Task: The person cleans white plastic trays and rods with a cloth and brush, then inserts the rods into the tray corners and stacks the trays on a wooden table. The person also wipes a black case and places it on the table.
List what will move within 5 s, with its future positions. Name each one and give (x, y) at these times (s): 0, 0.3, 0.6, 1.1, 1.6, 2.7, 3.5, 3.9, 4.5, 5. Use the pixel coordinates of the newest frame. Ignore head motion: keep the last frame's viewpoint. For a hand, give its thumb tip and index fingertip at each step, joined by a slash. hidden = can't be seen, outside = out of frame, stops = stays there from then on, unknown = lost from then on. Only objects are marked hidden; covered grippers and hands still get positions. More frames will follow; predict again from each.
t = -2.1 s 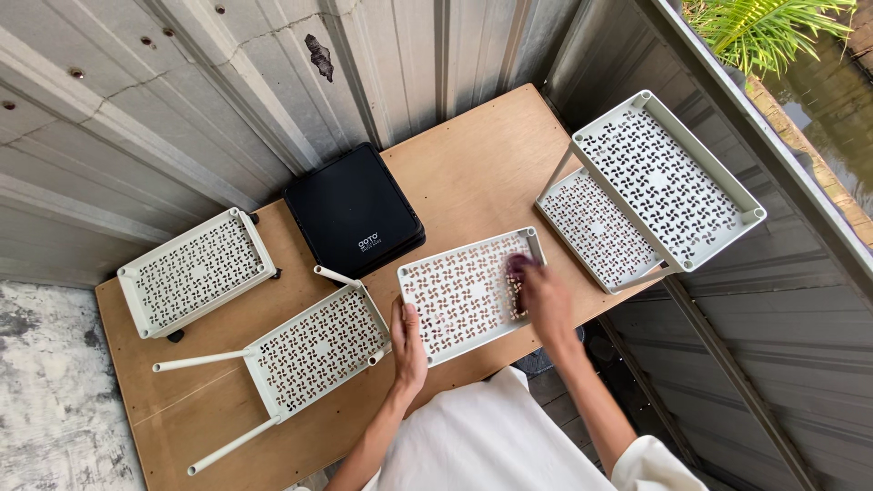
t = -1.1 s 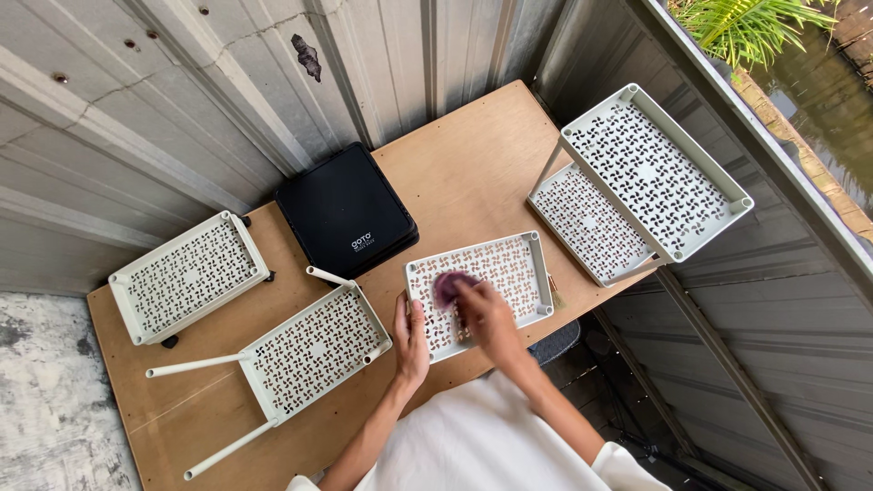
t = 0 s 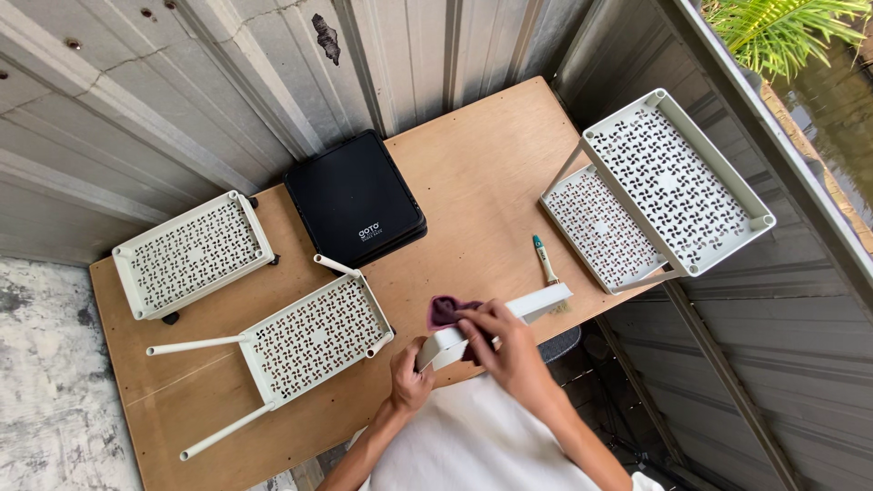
white perforated plastic tray: (494, 329) (482, 328) (481, 313) (484, 312) (478, 319) (482, 313) (487, 307) (480, 285) (501, 317) (473, 301)
purple cloth: (453, 318) (523, 278) (454, 298) (446, 293) (548, 263) (548, 267) (564, 275) (579, 291) (558, 281) (525, 291)
left hand: (426, 354)/(426, 339) (419, 353)/(422, 339) (416, 350)/(418, 336) (418, 339)/(421, 324) (415, 339)/(415, 333) (417, 309)/(421, 305) (420, 304)/(423, 297) (422, 305)/(421, 293) (466, 320)/(442, 292) (429, 278)/(442, 275)
right hand: (469, 328)/(465, 316) (527, 283)/(529, 279) (473, 314)/(471, 303) (461, 312)/(459, 303) (560, 257)/(550, 257) (552, 287)/(564, 262) (561, 281)/(569, 276) (580, 283)/(565, 293) (547, 290)/(551, 292) (522, 310)/(530, 302)

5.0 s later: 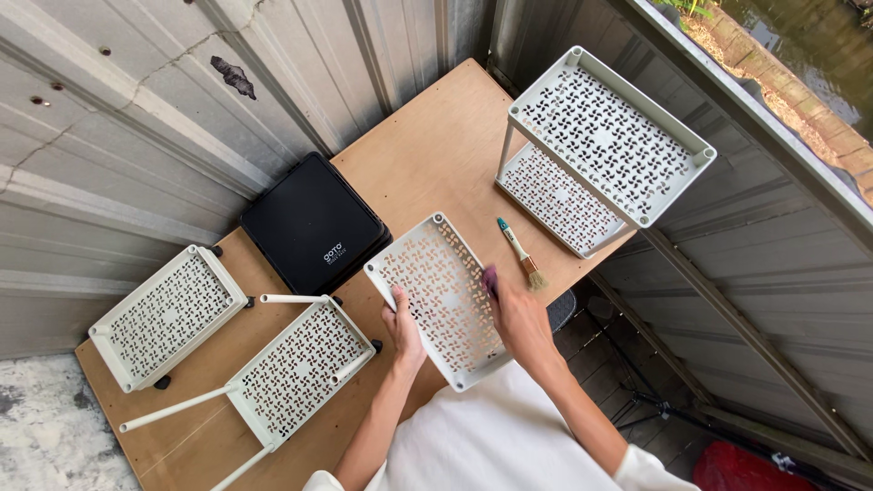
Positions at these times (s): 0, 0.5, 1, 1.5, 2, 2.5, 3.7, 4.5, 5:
white perforated plastic tray: (449, 301) (453, 316) (436, 296) (492, 322) (452, 343) (446, 345) (452, 319) (449, 317) (429, 318)
purple cloth: (490, 281) (458, 230) (510, 300) (529, 286) (518, 295) (497, 296) (534, 305) (486, 299) (443, 302)
left hand: (399, 291)/(413, 284) (408, 293)/(417, 292) (387, 296)/(396, 296) (475, 326)/(451, 294) (447, 301)/(439, 309) (438, 303)/(435, 311) (435, 268)/(434, 279) (444, 296)/(413, 278) (418, 312)/(440, 323)
right hand: (491, 301)/(498, 291) (460, 249)/(463, 233) (508, 309)/(513, 286) (534, 300)/(527, 276) (519, 297)/(516, 282) (502, 305)/(509, 281) (566, 302)/(557, 298) (464, 326)/(469, 308) (429, 342)/(435, 317)

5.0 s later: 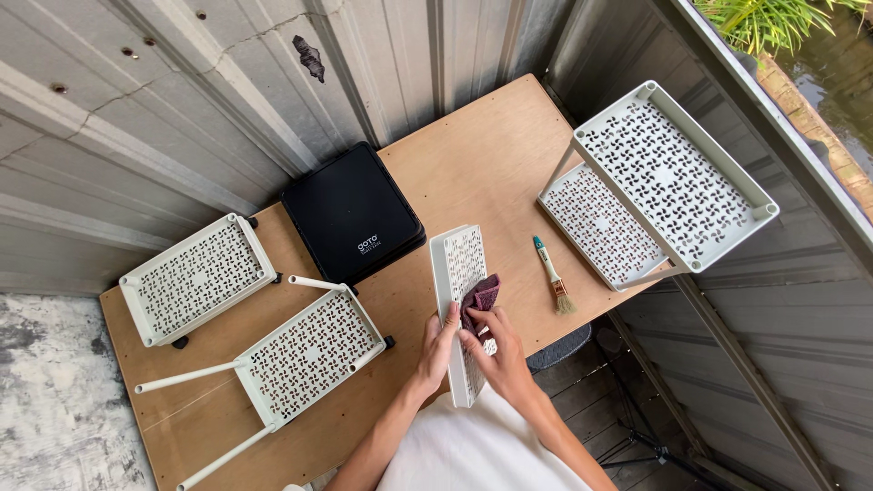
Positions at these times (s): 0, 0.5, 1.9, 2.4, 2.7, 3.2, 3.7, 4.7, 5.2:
white perforated plastic tray: (461, 314) (475, 333) (495, 331) (484, 316) (498, 325) (472, 293) (500, 324) (476, 309) (495, 332)
purple cloth: (479, 300) (479, 269) (464, 314) (459, 384) (467, 319) (502, 352) (534, 300) (483, 329) (491, 263)
left hand: (452, 306)/(470, 321) (456, 318)/(453, 295) (442, 307)/(456, 285) (432, 295)/(449, 286) (444, 297)/(460, 285) (419, 279)/(435, 268) (452, 293)/(466, 282) (430, 289)/(443, 275) (457, 304)/(467, 288)
right hand: (460, 337)/(468, 314) (481, 278)/(483, 247) (463, 325)/(457, 310) (463, 392)/(454, 379) (472, 320)/(465, 308) (513, 351)/(508, 336) (546, 291)/(543, 279) (505, 352)/(487, 332) (488, 265)/(488, 251)

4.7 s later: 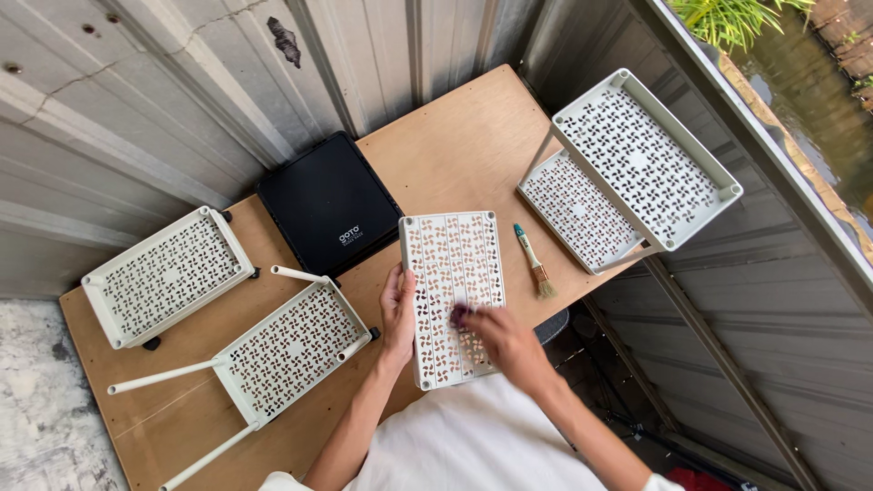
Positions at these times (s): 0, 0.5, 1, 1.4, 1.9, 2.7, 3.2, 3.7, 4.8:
white perforated plastic tray: (456, 296) (475, 318) (469, 321) (460, 307) (479, 322) (418, 263) (239, 314) (246, 310) (262, 310)
purple cloth: (462, 316) (471, 248) (456, 249) (467, 275) (508, 238) (489, 275) (480, 293) stops
left hand: (410, 276)/(422, 263) (436, 291)/(446, 276) (429, 289)/(437, 272) (416, 281)/(428, 267) (440, 297)/(450, 282) (414, 406)/(416, 398) (266, 412)/(190, 427) (196, 464)/(166, 469) (225, 437)/(215, 430)
right hand: (484, 338)/(467, 318) (467, 251)/(467, 237) (452, 261)/(450, 245) (470, 285)/(467, 269) (510, 242)/(509, 227) (499, 178)/(480, 165) (297, 276)/(273, 267) (294, 277)/(269, 271) (306, 278)/(286, 274)

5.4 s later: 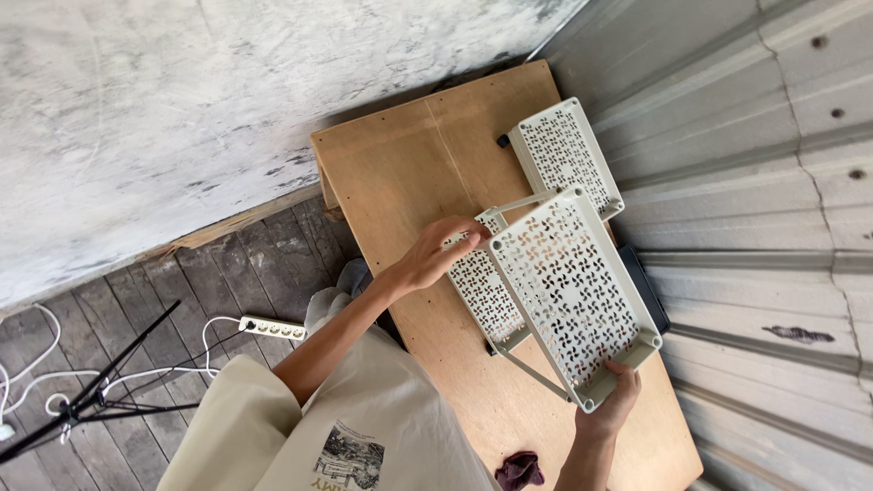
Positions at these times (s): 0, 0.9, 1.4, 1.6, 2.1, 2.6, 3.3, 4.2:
white perforated plastic tray: (573, 296) (547, 267) (535, 266) (532, 262) (529, 260) (517, 255) (482, 237) (537, 234)
white wheeled tray with four rods: (492, 282) (492, 282) (492, 282) (492, 282) (492, 282) (492, 282) (466, 255) (491, 254)
left hand: (476, 242)/(484, 247) (456, 191)/(457, 207) (447, 187)/(461, 188) (446, 187)/(460, 183) (442, 190)/(458, 193) (431, 181)/(444, 190) (497, 122)/(500, 142) (487, 350)/(525, 320)
right hand: (614, 364)/(611, 345) (582, 374)/(559, 342) (564, 371)/(543, 340) (557, 368)/(538, 337) (544, 358)/(526, 340) (524, 350)/(512, 329) (501, 366)/(512, 348) (461, 322)/(472, 306)

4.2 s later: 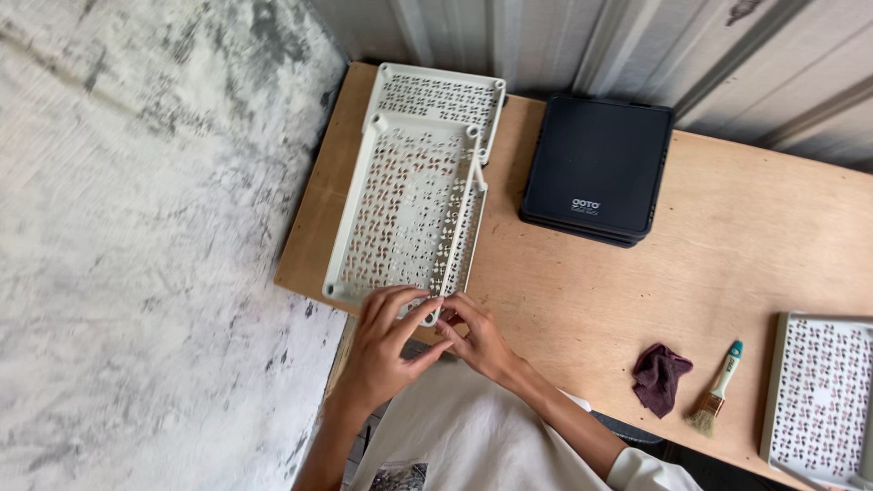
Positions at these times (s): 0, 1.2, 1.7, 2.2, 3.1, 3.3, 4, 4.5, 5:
white perforated plastic tray: (405, 218) (398, 207) (400, 206) (394, 211) (387, 198) (388, 200) (396, 202) (511, 274) (574, 291)
white wheeled tray with four rods: (439, 241) (424, 238) (428, 236) (416, 245) (417, 222) (416, 224) (415, 230) (499, 283) (560, 298)
left hand: (442, 343)/(434, 300) (422, 317)/(418, 291) (417, 317)/(401, 292) (334, 298)/(344, 295) (442, 282)/(446, 261) (444, 282)/(447, 262) (422, 270)/(416, 244) (456, 253)/(435, 195) (536, 276)/(506, 209)
right hand: (438, 326)/(435, 306) (430, 311)/(426, 293) (418, 301)/(420, 308) (478, 266)/(473, 254) (453, 286)/(447, 272) (454, 285)/(447, 274) (460, 270)/(454, 284) (634, 302)/(607, 301) (605, 295)/(686, 241)

